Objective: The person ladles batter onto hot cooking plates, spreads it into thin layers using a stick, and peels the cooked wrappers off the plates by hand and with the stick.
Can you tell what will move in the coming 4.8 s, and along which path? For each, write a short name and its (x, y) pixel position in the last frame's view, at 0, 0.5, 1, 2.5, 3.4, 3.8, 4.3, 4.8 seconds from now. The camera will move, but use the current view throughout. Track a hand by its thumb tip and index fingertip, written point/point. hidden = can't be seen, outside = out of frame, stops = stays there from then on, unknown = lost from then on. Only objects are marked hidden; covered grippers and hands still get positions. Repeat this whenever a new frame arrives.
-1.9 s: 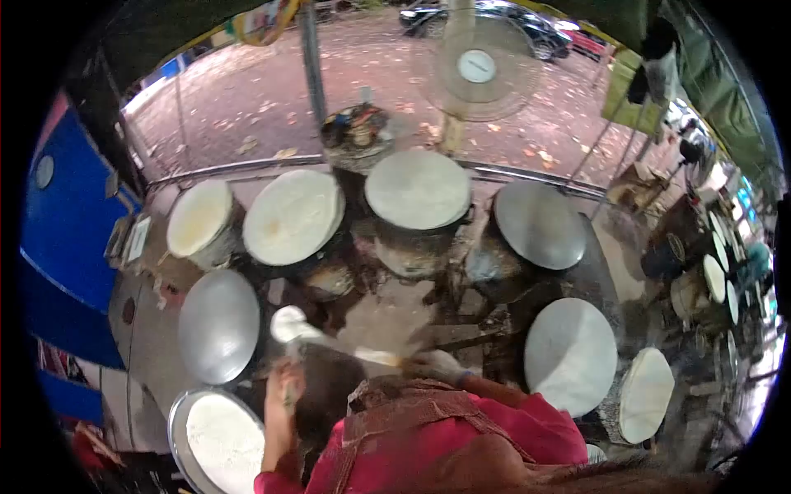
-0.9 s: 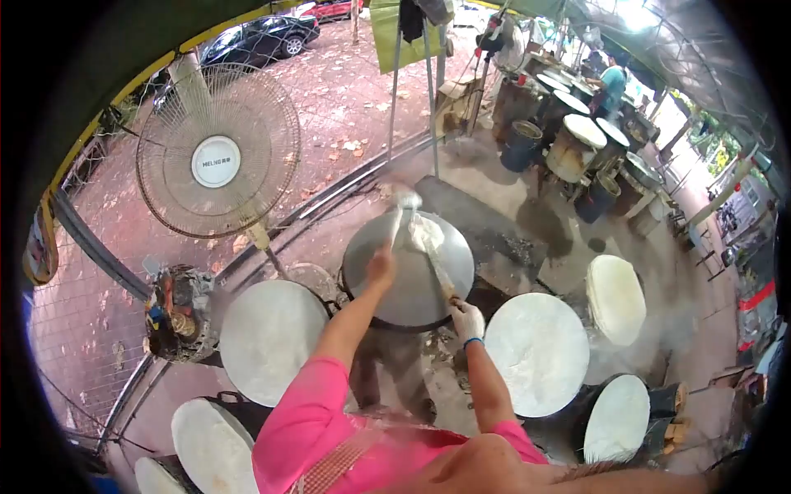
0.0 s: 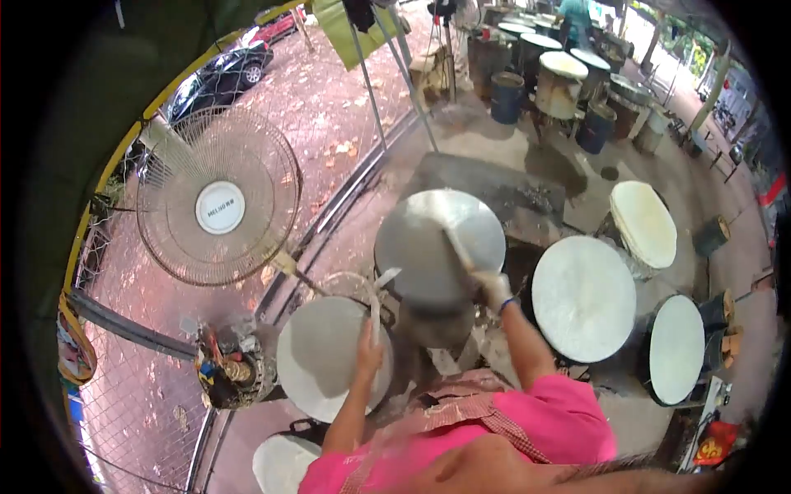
metal ladle with white handle: (376, 311) (371, 312) (373, 349) (378, 401) (360, 440) (369, 432) (382, 411) (392, 396)
long flat wooden spreading stick: (460, 251) (448, 238) (454, 208) (448, 265) (456, 322) (442, 309) (486, 312) (493, 222)
left hand: (381, 345)/(369, 321) (385, 348)/(365, 326) (395, 383)/(374, 369) (405, 432)/(391, 419) (376, 475)/(370, 456) (385, 469)/(380, 447) (391, 446)/(390, 456) (397, 427)/(391, 440)
right hand: (475, 274)/(474, 272) (492, 252)/(489, 257) (488, 232)/(489, 238) (499, 252)/(507, 253) (473, 349)/(476, 340) (475, 331)/(475, 324) (495, 325)/(494, 319) (505, 260)/(506, 265)

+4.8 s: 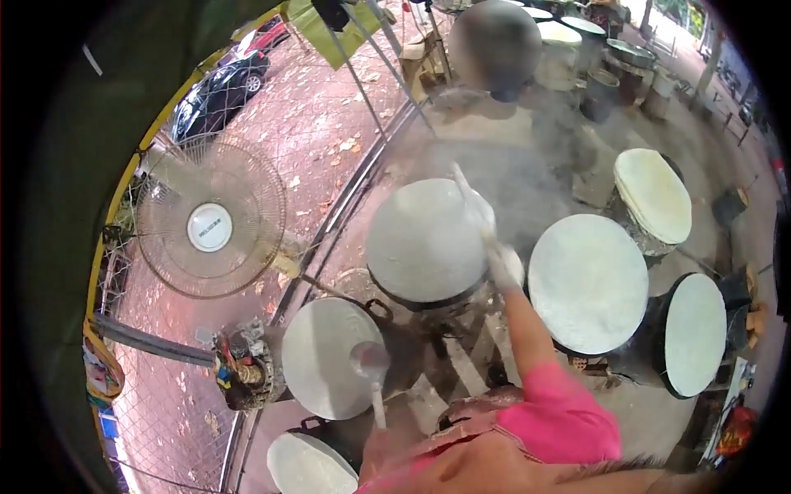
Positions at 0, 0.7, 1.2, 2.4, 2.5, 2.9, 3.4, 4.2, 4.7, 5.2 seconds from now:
metal ladle with white handle: (377, 395) (363, 410) (359, 354) (378, 449) (397, 485) outside outside outside outside outside
long flat wooden spreading stick: (476, 210) (429, 267) (480, 239) (367, 327) (383, 374) outside outside (246, 493) outside outside
thin round cooked wrapper: (311, 467) (311, 467) (311, 467) (311, 467) (311, 467) (311, 467) outside outside stops
left hand: (382, 426)/(376, 439) (372, 434)/(368, 447) (364, 373)/(360, 385) (394, 460)/(399, 454) (415, 489)/(423, 492) outside outside outside outside outside
right hand: (492, 249)/(496, 254) (465, 304)/(466, 300) (495, 274)/(500, 270) (430, 353)/(428, 335) (412, 386)/(406, 370) (356, 476)/(344, 479) outside outside outside outside

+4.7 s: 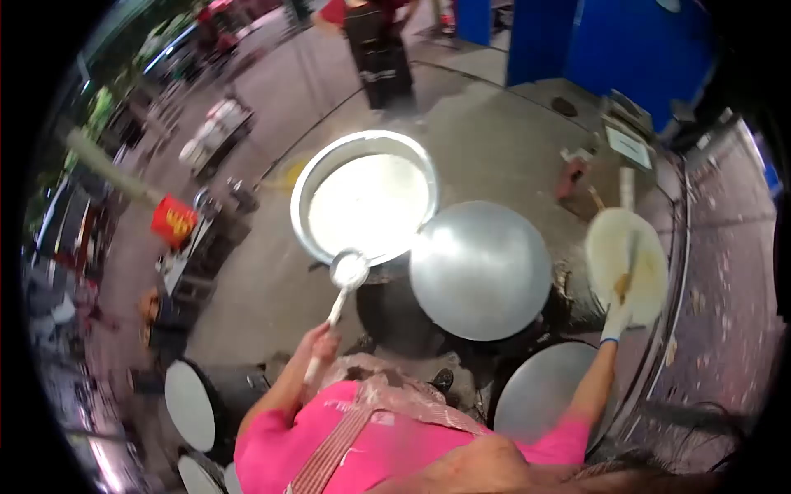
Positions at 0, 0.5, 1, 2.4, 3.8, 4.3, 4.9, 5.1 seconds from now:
metal ladle with white handle: (336, 309) (325, 252) (243, 157) (486, 428) (499, 349) (495, 348) (465, 353) (446, 360)
long flat wooden spreading stick: (629, 245) (346, 240) (321, 195) (460, 493) (566, 438) (571, 440) (564, 453) (566, 417)
left hand: (327, 323)/(339, 323) (325, 261)/(322, 262) (244, 161)/(238, 170) (479, 417)/(480, 438) (454, 348)/(484, 339) (451, 353)/(476, 338) (427, 366)/(443, 350) (414, 373)/(430, 356)
right hand: (613, 292)/(621, 289) (362, 260)/(378, 264) (325, 247)/(338, 244) outside (522, 457)/(524, 456) (526, 463)/(527, 459) (551, 477)/(550, 470) (537, 464)/(533, 463)

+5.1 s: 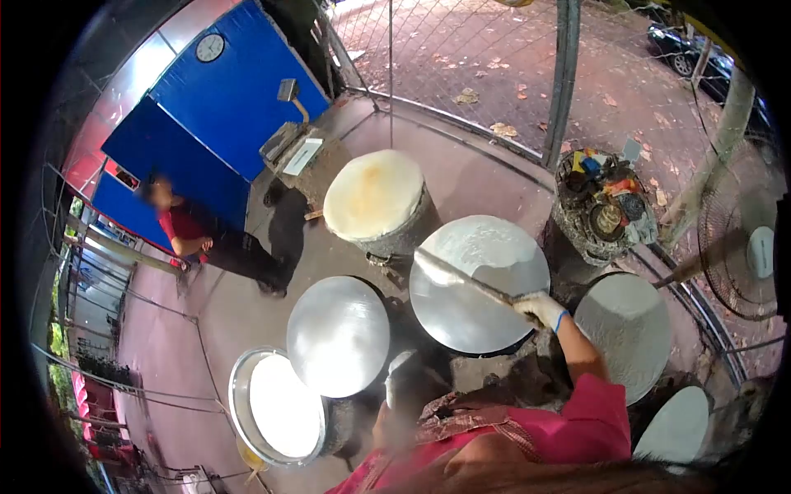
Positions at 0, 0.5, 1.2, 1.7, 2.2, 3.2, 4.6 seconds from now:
metal ladle with white handle: (391, 388) (383, 401) (378, 421) (355, 434) (332, 449) (357, 436) (355, 419)
long flat wooden spreading stick: (470, 280) (472, 308) (465, 260) (540, 396) (473, 364) (514, 350) (521, 279)
left hand: (394, 417)/(384, 401) (391, 426)/(382, 410) (390, 447)/(383, 432) (355, 466)/(350, 447) (336, 483)/(331, 462) (361, 461)/(358, 441) (355, 435)/(352, 441)
right hand: (519, 310)/(519, 313) (527, 320)/(530, 322) (505, 270)/(508, 274) (550, 417)/(548, 420) (469, 409)/(476, 404) (513, 386)/(516, 384) (531, 324)/(536, 323)

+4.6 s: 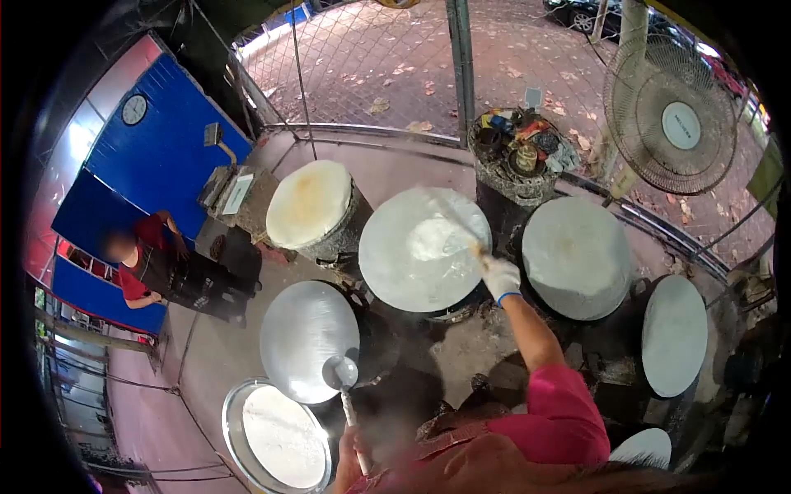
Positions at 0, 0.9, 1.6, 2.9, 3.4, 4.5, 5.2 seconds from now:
metal ladle with white handle: (349, 410) (371, 341) (378, 411) (312, 491) outside (273, 411) (253, 335)
long flat wooden spreading stick: (460, 226) (437, 303) (512, 283) (312, 473) (181, 469) (375, 373) (316, 343)
left hand: (354, 427)/(353, 434) (378, 353)/(378, 373) (373, 438)/(380, 451) (311, 485)/(312, 489) outside (276, 415)/(279, 422) (276, 361)/(254, 344)
right hand: (483, 263)/(488, 262) (481, 350)/(486, 346) (536, 330)/(543, 320) (326, 471)/(332, 462) (223, 485)/(218, 475) (432, 409)/(444, 396) (344, 366)/(351, 358)

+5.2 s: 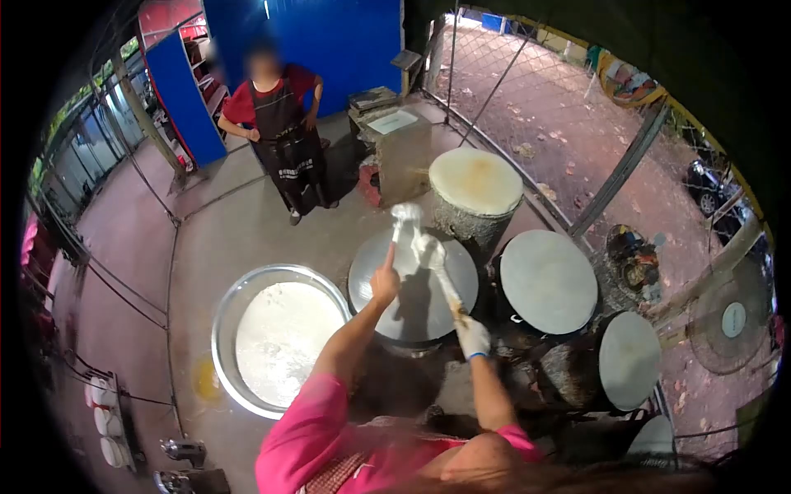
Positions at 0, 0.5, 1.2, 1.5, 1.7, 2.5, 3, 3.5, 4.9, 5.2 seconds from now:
metal ladle with white handle: (394, 237) (337, 330) (338, 337) (339, 338) (327, 360) (321, 401) (319, 419) (305, 430) (307, 445) (321, 437)
long flat wooden spreading stick: (446, 287) (455, 279) (419, 267) (455, 255) (418, 282) (413, 300) (419, 306) (454, 325) (464, 326) (461, 334)
left hand: (391, 274)/(390, 245) (333, 367)/(325, 338) (337, 375)/(329, 350) (339, 379)/(329, 354) (333, 397)/(319, 376) (344, 430)/(323, 413) (343, 450)/(321, 432) (326, 461)/(306, 442) (312, 469)/(313, 479) (320, 453)/(322, 466)
right hand: (459, 322)/(463, 320) (454, 310)/(455, 311) (448, 308)/(446, 312) (472, 286)/(468, 290) (461, 304)/(462, 310) (467, 304)/(466, 307) (476, 299)/(478, 302) (511, 328)/(510, 328) (468, 358)/(472, 356) (469, 362)/(472, 360)

